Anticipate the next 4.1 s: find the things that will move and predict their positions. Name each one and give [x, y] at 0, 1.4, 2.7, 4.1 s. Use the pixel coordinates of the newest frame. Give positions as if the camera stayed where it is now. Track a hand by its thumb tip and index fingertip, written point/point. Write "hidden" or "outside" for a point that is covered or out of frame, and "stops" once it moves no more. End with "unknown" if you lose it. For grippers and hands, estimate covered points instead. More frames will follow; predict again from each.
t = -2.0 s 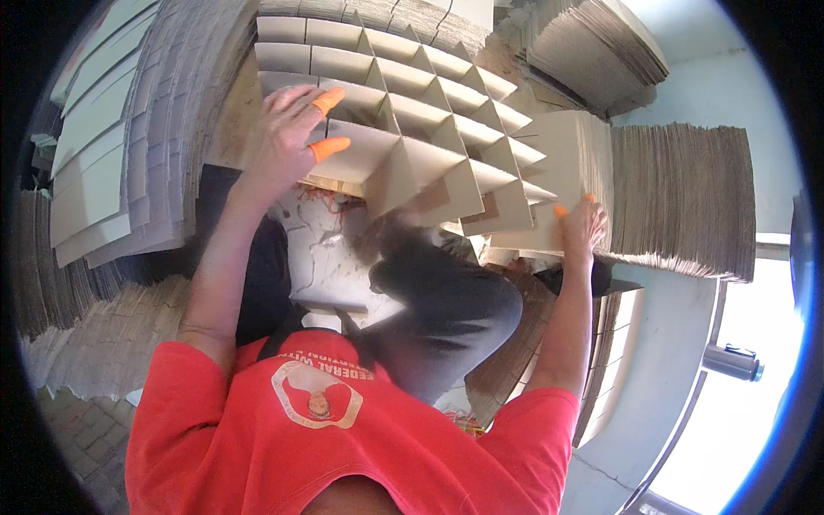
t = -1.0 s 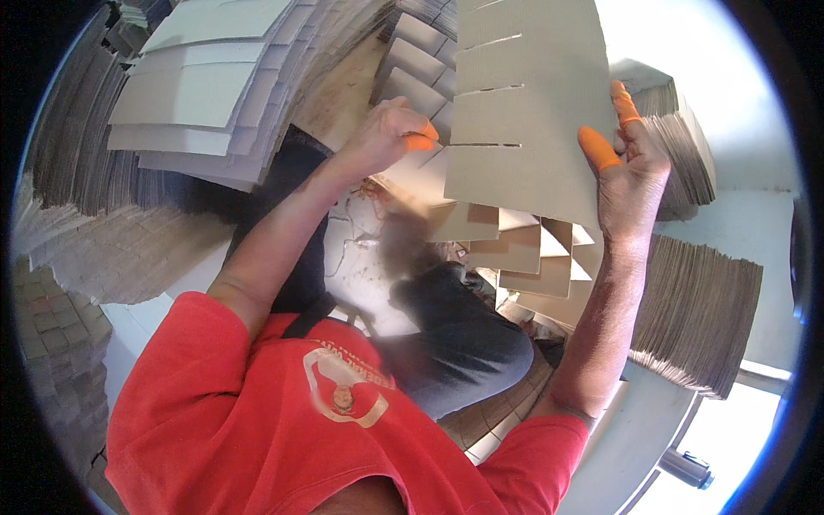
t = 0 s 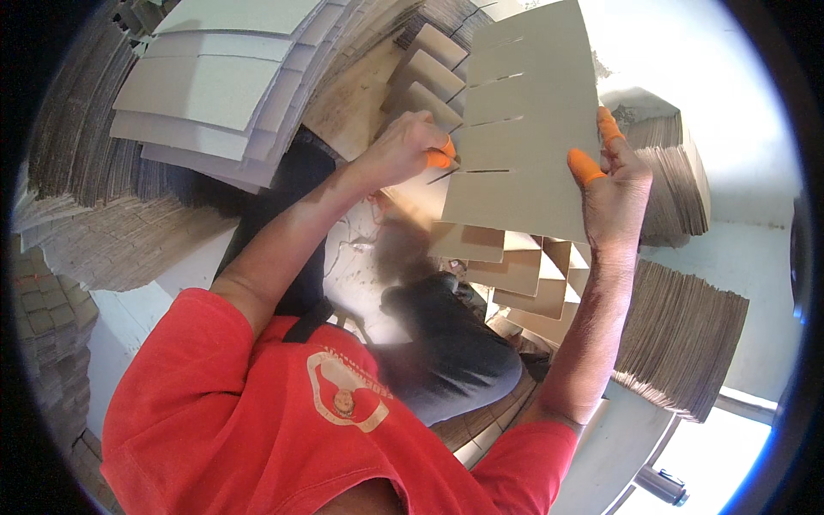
cardboard divider grid: [438, 103] [501, 171] [672, 222] outside
short slotted cardboard sheet: [528, 129] [464, 95] hidden hidden
short slotted cardboard sheet: [585, 296] [585, 296] [585, 296] [659, 290]
long slotted cardboard strip: hidden [546, 68] [546, 68] [529, 47]
left hand: [445, 160]/[448, 155] [439, 172]/[486, 144] [611, 128]/[608, 115] [546, 81]/[561, 57]
right hand: [571, 149]/[591, 112] [533, 190]/[553, 193] [575, 319]/[597, 316] [620, 308]/[619, 307]

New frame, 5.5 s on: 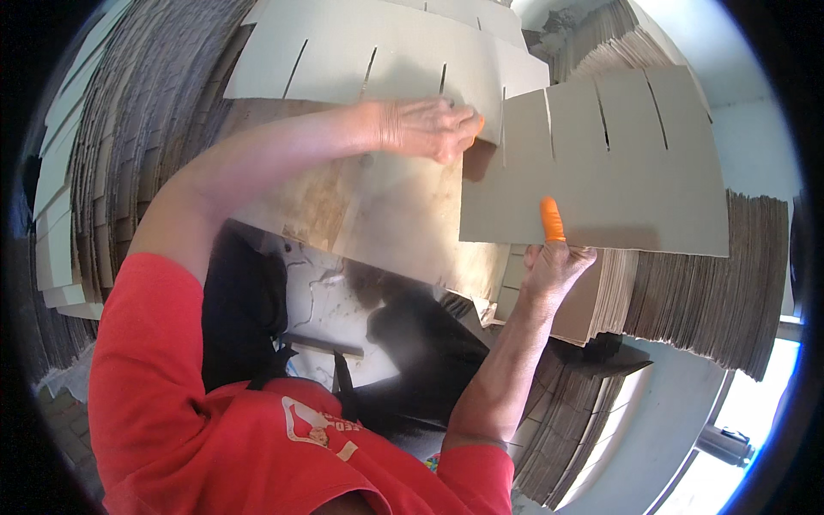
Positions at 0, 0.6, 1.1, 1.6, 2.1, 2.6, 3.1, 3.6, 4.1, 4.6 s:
short slotted cardboard sheet: [592, 167] [572, 147] [571, 144] [580, 137] [558, 148] [538, 135] [539, 138] [549, 137] [556, 141] [556, 149]
long slotted cardboard strip: [386, 58] [374, 181] [366, 175] [376, 194] hidden hidden hidden hidden hidden hidden
long slotted cardboard strip: [451, 13] [451, 13] [381, 31] [382, 57] [373, 161] [373, 169] [374, 169] [379, 184] [379, 199] hidden
long slotted cardboard strip: hidden hidden hidden hidden [443, 24] [429, 24] [418, 28] [372, 53] [373, 90] [375, 154]
left hand: [447, 133]/[457, 126] [466, 57]/[463, 30] [449, 50]/[458, 43] [456, 107]/[464, 95] [477, 224]/[487, 180] [422, 35]/[430, 20] [458, 55]/[465, 42] [441, 73]/[455, 64] [460, 139]/[471, 129] [489, 175]/[489, 135]
right hand: [551, 213]/[553, 208] [525, 211]/[525, 189] [518, 210]/[515, 187] [524, 213]/[519, 186] [533, 230]/[523, 222] [519, 226]/[503, 207] [509, 227]/[502, 219] [525, 226]/[512, 209] [522, 221]/[512, 202] [545, 227]/[535, 202]

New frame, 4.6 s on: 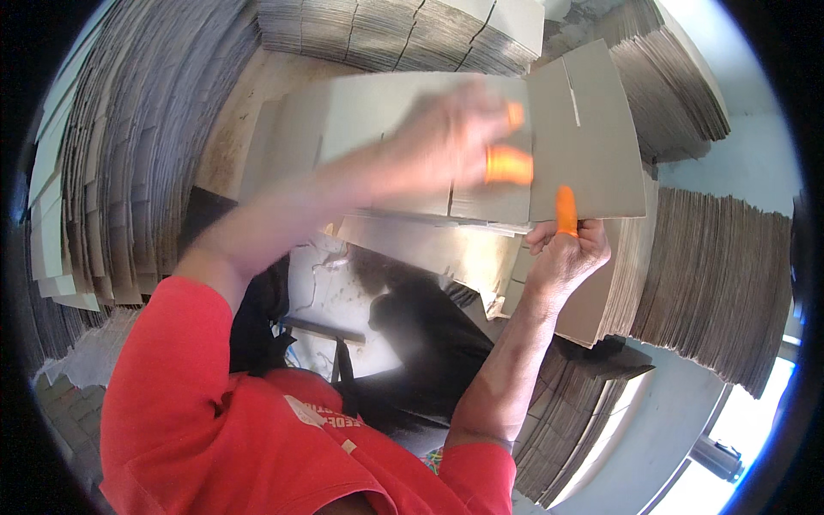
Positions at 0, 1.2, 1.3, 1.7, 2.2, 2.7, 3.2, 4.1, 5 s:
short slotted cardboard sheet: [579, 142] [578, 141] [574, 133] [577, 135] [597, 138] [615, 150] [616, 157] [629, 176] [551, 191]
long slotted cardboard strip: [386, 135] [406, 144] [403, 144] [401, 172] [378, 194] [370, 220] [371, 245] [380, 245] [435, 129]
long slotted cardboard strip: [476, 10] [409, 1] [393, 3] [400, 26] [363, 39] [338, 55] [343, 77] [365, 69] [406, 168]
left hand: [509, 164]/[511, 122] [484, 8]/[497, 4] [490, 18]/[503, 9] [494, 93]/[510, 81] [497, 97]/[516, 86] [504, 108]/[522, 96] [506, 131]/[528, 119] [528, 145]/[539, 140] [407, 116]/[395, 80]
right hand: [564, 224]/[555, 196] [555, 218]/[547, 195] [550, 210]/[541, 204] [543, 198]/[555, 188] [554, 210]/[575, 183] [559, 212]/[609, 176] [569, 216]/[623, 181] [579, 228]/[598, 208] [560, 128]/[573, 92]

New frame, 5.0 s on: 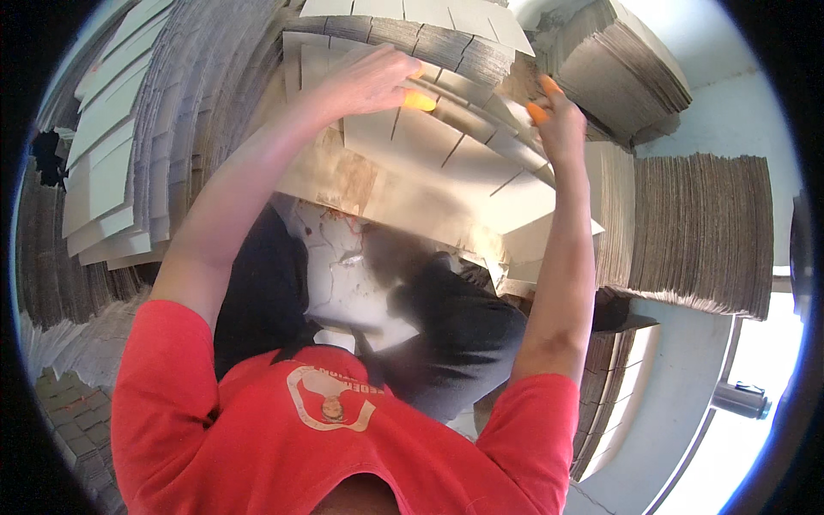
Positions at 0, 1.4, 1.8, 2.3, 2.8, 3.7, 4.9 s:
short slotted cardboard sheet: [534, 154] [518, 165] stops
long slotted cardboard strip: [431, 82] [417, 98] stops
long slotted cardboard strip: [444, 109] [438, 133] stops
long slotted cardboard strip: [425, 139] [429, 180] [430, 180] [411, 188] [395, 192] [421, 189] [374, 188]
short slotted cardboard sheet: [541, 238] [541, 238] [593, 201] [552, 137] [513, 131] [477, 160] [477, 160]
short slotted cardboard sheet: hidden hidden hidden [551, 266] [551, 266] [551, 266] [451, 105]
left hand: [422, 104]/[409, 80] [425, 162]/[419, 153] [425, 162]/[421, 152] [425, 167]/[419, 161] [429, 167]/[424, 161] [430, 167]/[438, 144] [393, 154]/[395, 153]
right hand: [535, 110]/[542, 81] [585, 242]/[610, 232] [617, 235]/[631, 242] [626, 169]/[645, 130] [582, 153]/[592, 106] [535, 176]/[546, 155] [543, 117]/[555, 63]

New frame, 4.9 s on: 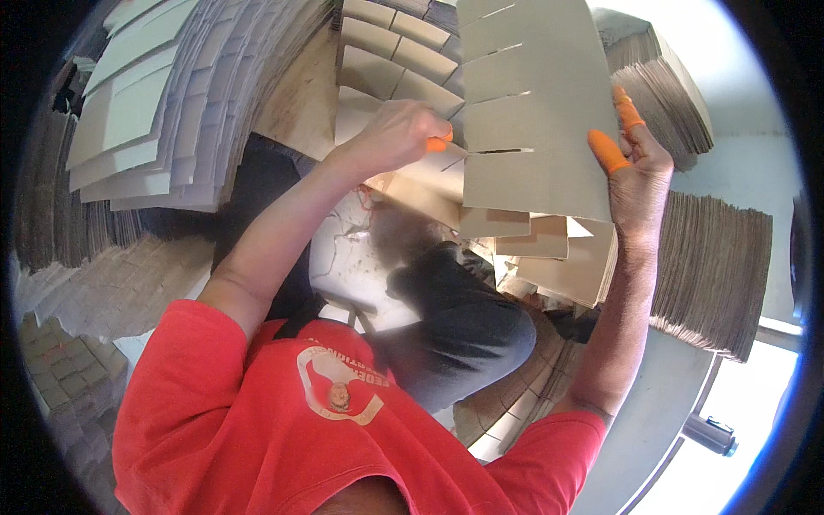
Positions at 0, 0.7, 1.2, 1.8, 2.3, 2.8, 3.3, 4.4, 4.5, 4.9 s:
short slotted cardboard sheet: [547, 238] [547, 238] [547, 238] [547, 238] [571, 268] [534, 252] stops
long slotted cardboard strip: [412, 28] [412, 28] [412, 28] [412, 28] [486, 70] [362, 13] stops
long slotted cardboard strip: [418, 59] [418, 59] [418, 59] [418, 59] [479, 98] [366, 44] stops
long slotted cardboard strip: [418, 93] [418, 93] [418, 93] [418, 93] [477, 135] [366, 72] stops
long slotted cardboard strip: [412, 167] [420, 160] [471, 176] [471, 176] [457, 169] [415, 160] [383, 151] [370, 165] stops
short slotted cardboard sheet: [500, 223] [500, 223] [500, 223] [500, 223] [523, 234] [490, 228] stops
short slotted cardboard sheet: [534, 109] [458, 112] [493, 143] [493, 143] [452, 135] [444, 198] stops
short slotted cardboard sheet: [573, 270] [573, 270] [573, 270] [602, 227] [682, 244] [628, 181] [436, 49] [400, 75] [406, 75] [403, 87]
left hand: [437, 138]/[439, 137] [436, 135]/[444, 133] [419, 131]/[435, 96] [536, 229]/[545, 191] [577, 219]/[581, 211] [393, 125]/[404, 90] [387, 120]/[390, 116] [399, 124]/[398, 115] [399, 122]/[399, 113] [394, 117]/[396, 112]
right hand: [592, 137]/[613, 92] [467, 177]/[463, 140] [589, 255]/[612, 255] [611, 253]/[618, 259] [668, 284]/[681, 286] [665, 224]/[696, 201] [555, 90]/[569, 50] [449, 99]/[455, 59] [451, 94]/[455, 59] [444, 106]/[436, 65]

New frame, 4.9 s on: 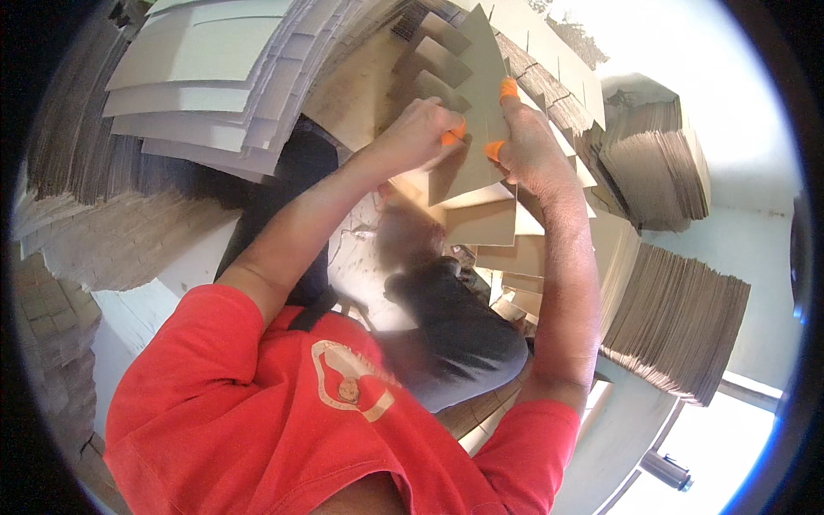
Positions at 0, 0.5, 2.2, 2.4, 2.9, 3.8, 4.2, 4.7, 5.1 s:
long slotted cardboard strip: [418, 178] [443, 169] hidden hidden hidden hidden hidden hidden hidden
short slotted cardboard sheet: [476, 116] [466, 135] hidden hidden hidden hidden hidden hidden hidden
short slotted cardboard sheet: [605, 257] [605, 257] [605, 257] [590, 283] [619, 291] [665, 204] [654, 190] [653, 196] [654, 199]
long slotted cardboard strip: [541, 51] [541, 51] [541, 51] [541, 51] [541, 51] [535, 52] [555, 61] [529, 66] [525, 87]
left hand: [452, 137]/[454, 133] [443, 143]/[455, 135] outside outside outside [537, 89]/[543, 78] [567, 92]/[582, 89] [540, 125]/[547, 120] [537, 163]/[546, 158]
right hand: [504, 142]/[505, 103] [480, 156]/[498, 141] [581, 295]/[601, 297] [582, 293]/[601, 296] [605, 312]/[611, 313] [602, 253]/[603, 242] [595, 240]/[597, 231] [589, 244]/[588, 229] [585, 245]/[586, 243]

